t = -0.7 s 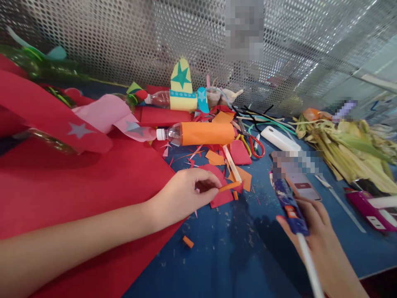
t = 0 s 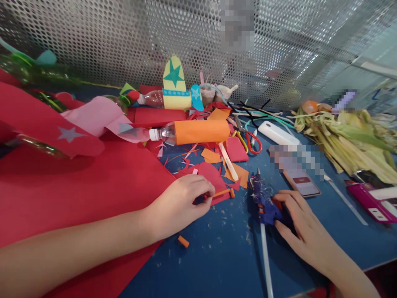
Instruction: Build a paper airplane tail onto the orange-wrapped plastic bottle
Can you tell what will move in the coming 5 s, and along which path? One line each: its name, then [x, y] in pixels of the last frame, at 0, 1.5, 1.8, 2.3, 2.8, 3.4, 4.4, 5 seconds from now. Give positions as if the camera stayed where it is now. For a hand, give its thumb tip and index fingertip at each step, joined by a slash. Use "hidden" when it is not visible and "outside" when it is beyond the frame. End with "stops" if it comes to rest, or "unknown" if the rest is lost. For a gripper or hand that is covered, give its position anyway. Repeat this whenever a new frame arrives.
blue hot glue gun: [263, 204] hidden hidden hidden hidden [258, 225] [261, 202] [273, 248]
narrow orange paper strip: [221, 193] [220, 197] [219, 196] [216, 192] [217, 194] [219, 175] [220, 181] [221, 183]
rounded red paper fin: [210, 179] [210, 179] [210, 179] [209, 176] [210, 177] [220, 164] [221, 157] [220, 158]
left hand: [207, 195]/[211, 203] [215, 201]/[216, 209] [214, 203]/[211, 207] [212, 194]/[210, 196] [212, 196]/[214, 199] [210, 179]/[212, 164] [212, 188]/[218, 184] [211, 191]/[220, 188]
right hand: [275, 216]/[272, 203] [231, 204]/[228, 201] [226, 196]/[225, 199] [225, 189]/[224, 193] [223, 194]/[220, 195] [236, 184]/[230, 180] [280, 216]/[270, 198] [258, 264]/[260, 253]

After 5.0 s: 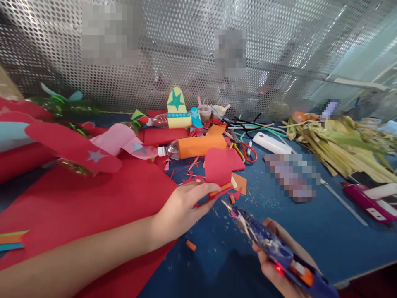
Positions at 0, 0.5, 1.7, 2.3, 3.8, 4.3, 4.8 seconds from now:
blue hot glue gun: [273, 247] [267, 248] [264, 251] [263, 248] [271, 239] [277, 228] [260, 200]
right hand: [258, 259]/[260, 250] [247, 255]/[249, 249] [247, 251]/[254, 257] [249, 248]/[255, 255] [259, 237]/[260, 238] [268, 225]/[270, 234] [267, 210]/[266, 200]

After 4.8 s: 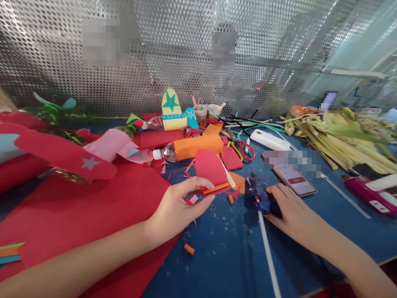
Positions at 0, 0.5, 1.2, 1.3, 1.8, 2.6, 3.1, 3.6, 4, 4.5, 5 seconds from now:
blue hot glue gun: [259, 199] [252, 206] [252, 206] [252, 206] [252, 206] [252, 206] [252, 206] [252, 206] [252, 206] [252, 206] [257, 196]
narrow orange paper strip: [216, 188] [214, 185] [213, 189] [213, 190] [214, 190] [214, 188] [216, 191] [214, 191] [214, 192] [217, 184] [213, 176]
left hand: [211, 196]/[213, 192] [208, 190]/[207, 186] [209, 192]/[207, 192] [209, 193]/[208, 193] [211, 191]/[207, 193] [214, 187]/[208, 191] [213, 193]/[204, 186] [210, 191]/[209, 187] [212, 193]/[207, 187] [210, 187]/[209, 186] [209, 177]/[204, 178]
right hand: [267, 208]/[265, 198] [225, 189]/[223, 174] [221, 185]/[224, 188] [222, 187]/[226, 189] [220, 189]/[224, 191] [219, 187]/[220, 186] [220, 192]/[220, 187] [221, 187]/[218, 188] [219, 192]/[218, 192] [232, 174]/[226, 171] [276, 215]/[266, 196]

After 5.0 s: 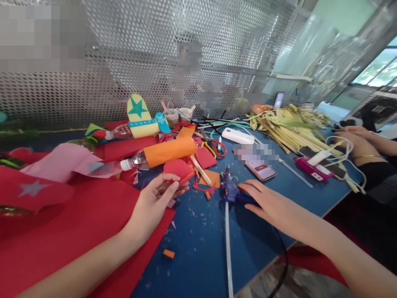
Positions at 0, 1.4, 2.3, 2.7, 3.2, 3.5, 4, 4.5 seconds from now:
blue hot glue gun: [231, 190] [236, 179] stops
narrow orange paper strip: [185, 179] [180, 180] [190, 191] [190, 195] [190, 192] [191, 191] stops
rounded red paper fin: [178, 171] [174, 167] [187, 173] [188, 175] [184, 178] [187, 177] [186, 172] [186, 174]
left hand: [181, 181]/[177, 183] [174, 183]/[170, 181] [186, 198]/[186, 196] [185, 199]/[186, 198] [187, 202]/[190, 204] [187, 202]/[190, 202] [185, 194]/[186, 193] [185, 193]/[183, 187]
right hand: [247, 203]/[238, 188] [190, 191]/[193, 184] [195, 190]/[198, 192] [196, 195]/[196, 197] [196, 198]/[193, 200] [193, 200]/[193, 200] [199, 186]/[196, 183] [196, 186]/[194, 184]

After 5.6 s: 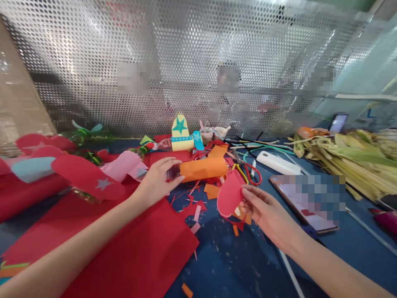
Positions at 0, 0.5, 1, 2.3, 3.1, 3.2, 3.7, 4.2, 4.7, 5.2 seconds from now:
rounded red paper fin: [230, 195] [221, 224] [217, 220] [224, 211] [226, 214] [225, 213] [207, 239] [198, 211] [196, 220] [201, 211]
orange-wrapped plastic bottle: [198, 170] [198, 172] [198, 168] [203, 192] [204, 190] [204, 189] [206, 185] [209, 183] [202, 180] [208, 183]
left hand: [183, 176]/[181, 165] [182, 187]/[179, 167] [181, 178]/[180, 166] [175, 197]/[180, 182] [177, 195]/[180, 182] [177, 195]/[180, 182] [182, 189]/[186, 179] [188, 194]/[194, 175] [180, 171]/[185, 184] [185, 193]/[191, 192]
right hand: [243, 190]/[240, 190] [231, 206]/[228, 206] [230, 208]/[225, 207] [236, 200]/[237, 200] [239, 200]/[241, 199] [238, 201]/[240, 199] [218, 209]/[217, 208] [209, 197]/[205, 199] [212, 209]/[209, 209] [213, 201]/[211, 201]

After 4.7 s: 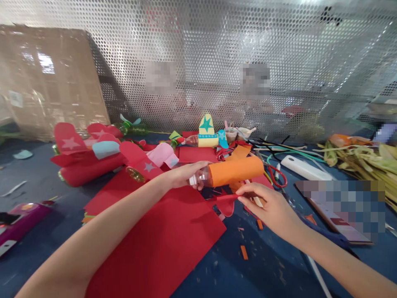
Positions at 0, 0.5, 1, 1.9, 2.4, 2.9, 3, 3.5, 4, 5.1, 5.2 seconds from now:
blue hot glue gun: [319, 232] [319, 232] [319, 232] [319, 232] [319, 232] [319, 232] [319, 232] [319, 232] [309, 222] [254, 228] [255, 226]
rounded red paper fin: [226, 204] [231, 198] [234, 215] [225, 203] [236, 197] [256, 239] stops
orange-wrapped plastic bottle: [230, 172] [237, 175] [231, 179] [228, 171] [229, 170] [231, 170] [229, 169] [228, 168] [230, 163] [239, 167] [240, 167]
left hand: [212, 161]/[213, 174] [219, 179]/[219, 181] [215, 175]/[217, 174] [221, 185]/[221, 162] [219, 179]/[218, 159] [223, 181]/[216, 166] [223, 180]/[215, 166] [221, 178]/[213, 165] [221, 175]/[215, 165] [221, 175]/[221, 166] [221, 175]/[221, 166]
right hand: [241, 197]/[238, 197] [243, 190]/[241, 190] [239, 197]/[238, 198] [233, 190]/[234, 189] [255, 199]/[249, 196] [275, 209]/[272, 210] [289, 214]/[295, 217] [325, 237]/[304, 212] [315, 232]/[307, 216] [256, 224]/[253, 226] [256, 222]/[255, 226]

